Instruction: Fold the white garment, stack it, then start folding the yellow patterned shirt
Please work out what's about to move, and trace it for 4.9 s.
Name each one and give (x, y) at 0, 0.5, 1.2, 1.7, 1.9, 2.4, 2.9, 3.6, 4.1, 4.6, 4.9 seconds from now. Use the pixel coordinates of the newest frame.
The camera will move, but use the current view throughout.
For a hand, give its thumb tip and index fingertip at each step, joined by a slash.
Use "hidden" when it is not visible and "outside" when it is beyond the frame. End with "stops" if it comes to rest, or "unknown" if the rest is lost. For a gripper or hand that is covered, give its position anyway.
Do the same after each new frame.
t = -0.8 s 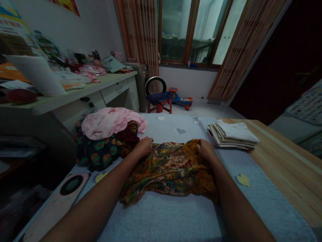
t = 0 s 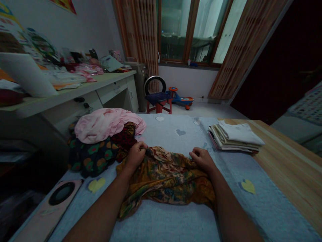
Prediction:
left hand: (144, 150)/(146, 149) (156, 158)/(155, 156) (152, 153)/(156, 152) (150, 156)/(154, 150) (150, 151)/(153, 152) (149, 149)/(150, 147) (151, 145)/(153, 147) (149, 150)/(153, 148) (150, 146)/(152, 148) (149, 147)/(152, 147) (147, 147)/(148, 149)
right hand: (190, 153)/(194, 158) (195, 161)/(192, 160) (202, 153)/(196, 146) (199, 153)/(196, 146) (202, 150)/(199, 143) (198, 154)/(195, 153) (191, 155)/(194, 158) (194, 156)/(191, 155) (200, 148)/(196, 147) (198, 150)/(196, 150) (199, 147)/(197, 148)

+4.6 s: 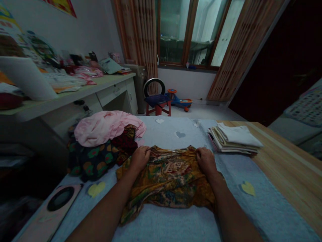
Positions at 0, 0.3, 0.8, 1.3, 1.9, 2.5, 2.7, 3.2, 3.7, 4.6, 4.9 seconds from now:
yellow patterned shirt: (170, 179) (170, 179) (167, 179) (168, 180) (166, 180) (164, 179) (164, 180) (166, 178) (168, 175) (168, 164) (167, 165)
left hand: (150, 150)/(152, 150) (148, 149)/(149, 152) (141, 145)/(141, 145) (135, 144)/(134, 140) unknown
right hand: (198, 153)/(196, 153) (200, 150)/(197, 151) (196, 153)/(194, 154) (196, 153)/(195, 155) (196, 154)/(194, 155) (195, 154)/(192, 153) (195, 154)/(192, 153) (196, 153)/(193, 153) (198, 144)/(196, 145) (189, 133)/(189, 133) (193, 139)/(192, 139)

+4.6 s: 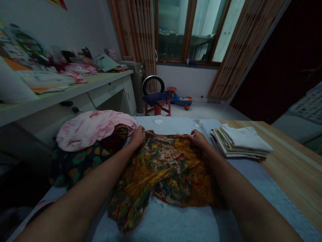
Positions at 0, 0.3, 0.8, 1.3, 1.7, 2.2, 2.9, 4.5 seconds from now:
yellow patterned shirt: (167, 169) (167, 171) (166, 154) (163, 152) (159, 154) (163, 166) (162, 184) (165, 186)
left hand: (143, 133)/(145, 131) (144, 136)/(146, 136) (150, 124)/(150, 119) (160, 184)/(156, 176) (133, 193)/(141, 189) (105, 207)/(114, 202) outside/(102, 223) (102, 212)/(106, 204)
right hand: (190, 135)/(190, 135) (195, 142)/(193, 141) (194, 130)/(193, 126) (188, 149)/(188, 148) (193, 153)/(191, 153) (215, 192)/(208, 185) (221, 233)/(223, 236) (249, 205)/(238, 192)

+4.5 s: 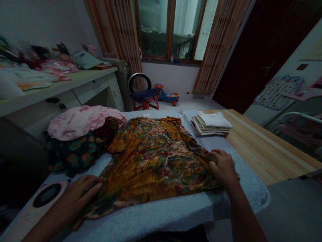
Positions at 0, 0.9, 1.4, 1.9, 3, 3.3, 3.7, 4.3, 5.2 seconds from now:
yellow patterned shirt: (153, 159) (154, 161) (154, 162) (156, 160) (157, 156) (155, 156) (155, 155) (156, 153) (157, 152)
left hand: (103, 184)/(105, 181) (113, 160)/(117, 157) (127, 144)/(127, 144) (139, 126)/(139, 125) (141, 122)/(141, 122) (140, 122)/(141, 121) (139, 123)/(139, 121) (138, 120)/(139, 120) (140, 121)/(139, 116)
right hand: (212, 161)/(207, 156) (179, 143)/(181, 136) (180, 129)/(179, 130) (179, 125)/(181, 124) (174, 117)/(172, 116) (174, 120)/(173, 120) (174, 119)/(173, 117) (173, 119)/(172, 118) (171, 118)/(169, 115)

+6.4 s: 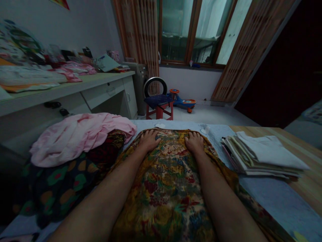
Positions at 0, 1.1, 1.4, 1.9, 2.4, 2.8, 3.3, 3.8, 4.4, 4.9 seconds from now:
yellow patterned shirt: (170, 181) (169, 183) (166, 187) (167, 199) (169, 203) (171, 206) (172, 216) (173, 221) (175, 219) (176, 216)
left hand: (160, 139)/(159, 132) (160, 143)/(161, 142) (154, 149)/(155, 143) (153, 167)/(154, 155) (153, 197)/(158, 182) (122, 222)/(133, 203) outside outside outside outside
right hand: (186, 137)/(189, 134) (187, 138)/(187, 137) (186, 139)/(187, 139) (185, 158)/(185, 151) (186, 180)/(183, 170) (195, 204)/(189, 191) (198, 236)/(194, 232) outside outside outside

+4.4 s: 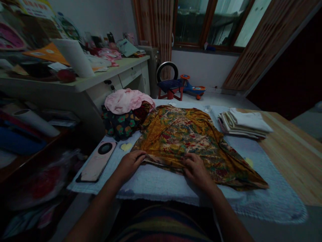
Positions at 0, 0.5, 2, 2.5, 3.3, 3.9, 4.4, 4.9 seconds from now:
yellow patterned shirt: (182, 142) (182, 142) (182, 143) (180, 145) (179, 149) stops
left hand: (145, 156)/(148, 156) (143, 155)/(144, 152) (127, 153)/(128, 150) (123, 162)/(124, 160) (129, 161)/(129, 163) (142, 139)/(141, 141) (146, 147)/(146, 146) (161, 171)/(160, 174)
right hand: (185, 169)/(182, 165) (187, 156)/(184, 158) (193, 172)/(189, 172) (195, 179)/(193, 182) (193, 168)/(191, 170) (194, 182)/(192, 182) (196, 178)/(193, 180) (199, 182)/(193, 179)

